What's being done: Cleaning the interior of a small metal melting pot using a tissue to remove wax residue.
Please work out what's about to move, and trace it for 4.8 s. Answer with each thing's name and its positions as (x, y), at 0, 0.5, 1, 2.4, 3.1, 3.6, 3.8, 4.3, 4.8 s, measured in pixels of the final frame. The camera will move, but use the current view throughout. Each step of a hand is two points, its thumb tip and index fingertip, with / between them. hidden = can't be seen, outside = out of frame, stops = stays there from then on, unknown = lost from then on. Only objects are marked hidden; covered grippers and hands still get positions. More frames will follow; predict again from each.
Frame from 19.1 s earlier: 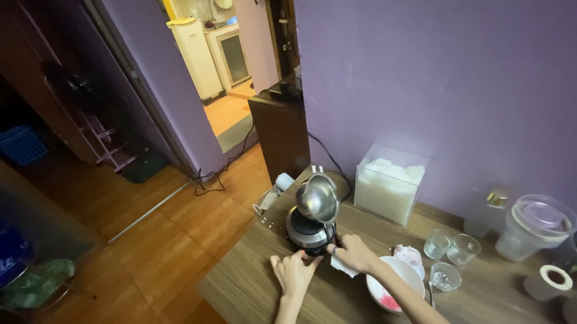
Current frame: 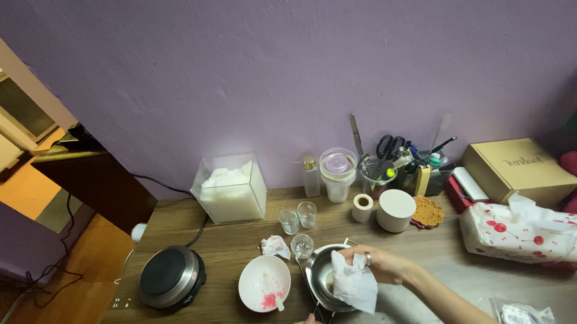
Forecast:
small steel melting pot with black handle: hidden hidden hidden (347, 273) (348, 289) (347, 286) (346, 287) (343, 285) (343, 283)
white wiping tissue: (354, 283) (370, 246) (357, 267) (330, 282) (337, 258) (321, 282) (321, 292) (355, 287) (342, 296)
right hand: (353, 264)/(336, 262) (365, 245)/(368, 239) (350, 272)/(355, 265) (328, 278)/(329, 281) (337, 266)/(342, 265) (326, 283)/(318, 284) (331, 290)/(326, 294) (352, 275)/(350, 276) (345, 287)/(341, 280)

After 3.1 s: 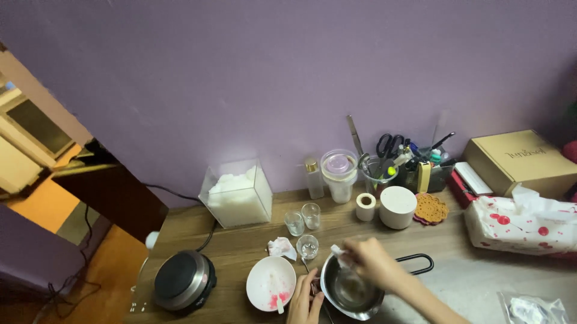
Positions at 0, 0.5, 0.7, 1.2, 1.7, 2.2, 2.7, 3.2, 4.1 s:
small steel melting pot with black handle: (352, 284) (351, 282) (350, 282) (347, 280) (346, 277) (351, 278) (347, 280) (348, 276) (348, 274)
white wiping tissue: (341, 255) (327, 279) (327, 289) (358, 281) (345, 290) (323, 275) (338, 258) (331, 255) (329, 280)
left hand: (321, 292)/(317, 270) (320, 291)/(320, 277) (319, 291)/(318, 271) (319, 291)/(318, 271) (324, 292)/(323, 281) (313, 281)/(319, 280) (321, 296)/(317, 271) stops
right hand: (341, 263)/(346, 261) (331, 279)/(324, 281) (336, 287)/(331, 290) (354, 269)/(353, 271) (348, 280)/(343, 274) (331, 298)/(326, 279) (352, 270)/(348, 262) (346, 273)/(336, 267) (333, 285)/(335, 280)

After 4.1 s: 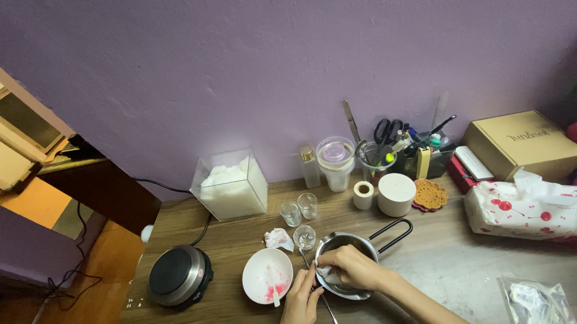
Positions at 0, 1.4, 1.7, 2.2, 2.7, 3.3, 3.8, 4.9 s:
small steel melting pot with black handle: (346, 265) (349, 275) (355, 281) (352, 274) (352, 271) (355, 272) (343, 264) (345, 265)
white wiping tissue: (327, 272) (348, 282) (365, 228) (353, 252) (344, 272) (346, 294) (381, 246) (334, 252)
left hand: (320, 288)/(314, 260) (320, 293)/(318, 266) (318, 294)/(321, 268) (318, 292)/(324, 271) (322, 295)/(329, 277) (333, 298)/(333, 283) (328, 297)/(314, 268) (331, 304)/(317, 266)
right hand: (331, 276)/(334, 272) (357, 290)/(355, 292) (375, 241)/(376, 239) (357, 269)/(355, 265) (361, 282)/(349, 273) (347, 289)/(340, 288) (379, 245)/(378, 242) (347, 256)/(343, 252)

